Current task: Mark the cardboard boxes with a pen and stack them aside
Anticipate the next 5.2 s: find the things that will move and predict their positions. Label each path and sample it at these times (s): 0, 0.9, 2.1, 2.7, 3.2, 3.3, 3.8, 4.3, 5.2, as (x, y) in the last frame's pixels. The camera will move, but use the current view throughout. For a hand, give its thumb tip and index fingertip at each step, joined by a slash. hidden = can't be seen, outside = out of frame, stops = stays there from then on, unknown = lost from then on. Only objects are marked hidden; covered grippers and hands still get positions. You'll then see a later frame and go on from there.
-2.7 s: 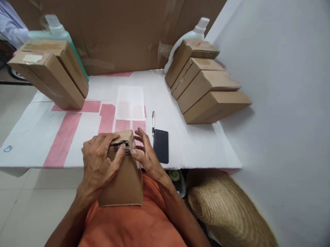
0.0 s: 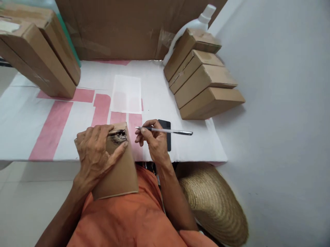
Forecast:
cardboard box with torn corner: (114, 165) (113, 166) (113, 166) (111, 164) (110, 165) (109, 165) (104, 165) (111, 166) (112, 167)
pen with black grip: (164, 130) (148, 148) (171, 139) (156, 122) (147, 125) (149, 127) stops
left hand: (123, 139)/(114, 129) (130, 145)/(117, 130) (128, 144)/(114, 129) (113, 146)/(102, 130) (105, 147)/(96, 131) (102, 148)/(96, 132) (93, 152)/(89, 133) (110, 144)/(105, 130) (122, 141)/(111, 129)
right hand: (140, 127)/(144, 127) (125, 139)/(123, 138) (150, 128)/(148, 134) (148, 130)/(151, 134) (140, 127)/(143, 129) (129, 129)/(134, 131) (138, 135)/(139, 137) (156, 128)/(159, 130) (163, 142)/(155, 134)

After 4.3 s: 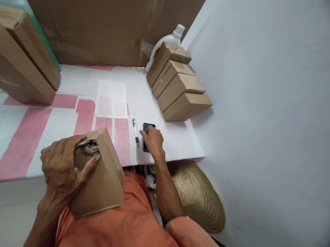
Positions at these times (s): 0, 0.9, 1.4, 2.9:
black smartphone: (149, 137) (151, 138) (104, 170) (153, 140)
left hand: (95, 152)/(89, 138) (107, 148)/(95, 136) unknown
right hand: (142, 132)/(145, 133) (147, 145)/(140, 138) (117, 153)/(104, 162) (158, 134)/(147, 135)

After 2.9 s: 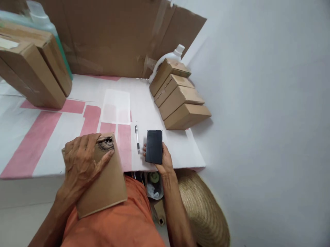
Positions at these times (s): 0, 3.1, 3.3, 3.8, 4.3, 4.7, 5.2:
cardboard box with torn corner: (101, 177) hidden hidden hidden hidden (22, 95) (22, 95)
flat cardboard box with dark-ringed hole: (186, 116) (186, 116) (186, 116) (186, 116) (178, 115) (108, 127) (107, 135)
right hand: (159, 141)/(148, 141) (164, 125)/(159, 123) (219, 123)/(215, 120) unknown

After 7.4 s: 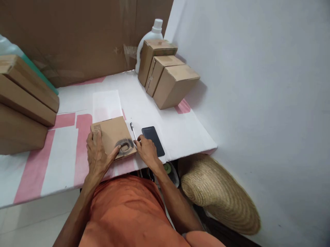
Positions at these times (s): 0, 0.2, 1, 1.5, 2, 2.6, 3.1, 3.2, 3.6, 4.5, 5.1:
flat cardboard box with dark-ringed hole: (113, 139) (113, 140) (110, 142) (111, 143) (112, 142) (112, 142) (111, 144) (111, 144) (111, 146) (109, 144) (109, 143)
pen with black grip: (134, 134) (133, 134) (135, 143) (147, 136) (147, 131) (139, 141) stops
black smartphone: (153, 141) (153, 141) (153, 141) (153, 141) (153, 141) (151, 142) (152, 143) (152, 143) (158, 142) (122, 162) (123, 164)
left hand: (119, 146)/(100, 130) (117, 148)/(100, 133) (113, 149)/(99, 134) (113, 149)/(99, 134) (113, 149)/(99, 135) (112, 149)/(98, 135) (112, 151)/(98, 136) stops
right hand: (135, 142)/(136, 142) (136, 146)/(137, 145) (121, 146)/(121, 147) (132, 145)/(135, 147) (142, 143)/(142, 143) (150, 141)/(153, 136) (147, 147)/(156, 141) (147, 148)/(155, 142) (153, 145)/(151, 142) (131, 147)/(110, 165) (131, 150)/(112, 164)

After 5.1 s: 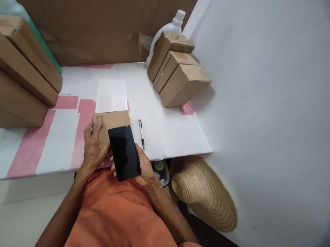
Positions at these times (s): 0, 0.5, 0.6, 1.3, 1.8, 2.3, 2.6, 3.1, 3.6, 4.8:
flat cardboard box with dark-ringed hole: (112, 131) (112, 131) (112, 131) (112, 131) (112, 133) (111, 133) (110, 132) (112, 134) (113, 133) (43, 154)
black smartphone: (124, 153) (125, 153) (125, 153) (124, 154) (134, 144) (138, 145) (126, 155) (163, 138) (158, 137) (159, 138)
left hand: (111, 140)/(101, 123) (111, 140)/(101, 123) (111, 140)/(102, 123) (112, 140)/(102, 123) (113, 139)/(102, 123) (112, 139)/(101, 123) (111, 139)/(101, 123) (112, 139)/(101, 124) (112, 139)/(101, 123) (47, 157)/(17, 151)
right hand: (133, 141)/(114, 152) (133, 142)/(114, 150) (133, 143)/(114, 151) (133, 145)/(125, 149) (141, 137)/(127, 141) (145, 139)/(133, 143) (134, 145)/(126, 150) (170, 132)/(157, 133) (164, 131)/(165, 141) (79, 161)/(73, 149)

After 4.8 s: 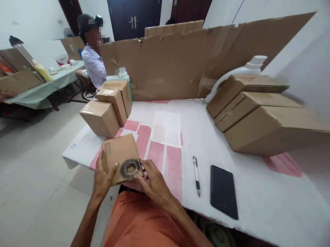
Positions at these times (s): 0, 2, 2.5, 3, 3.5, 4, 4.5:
flat cardboard box with dark-ringed hole: (122, 159) hidden hidden (107, 138) stops
thick taped cardboard box: (271, 129) (271, 127) (199, 115) (144, 147) (160, 160) (172, 173) (160, 162)
left hand: (116, 161)/(103, 150) (231, 129)/(223, 120) (182, 119)/(181, 116) (137, 154)/(137, 147) (145, 173)/(145, 157) (168, 204)/(159, 173) (140, 155)/(134, 147)
right hand: (137, 174)/(134, 162) (327, 136)/(280, 132) (234, 129)/(210, 130) (171, 169)/(168, 158) (178, 162)/(169, 167) unknown

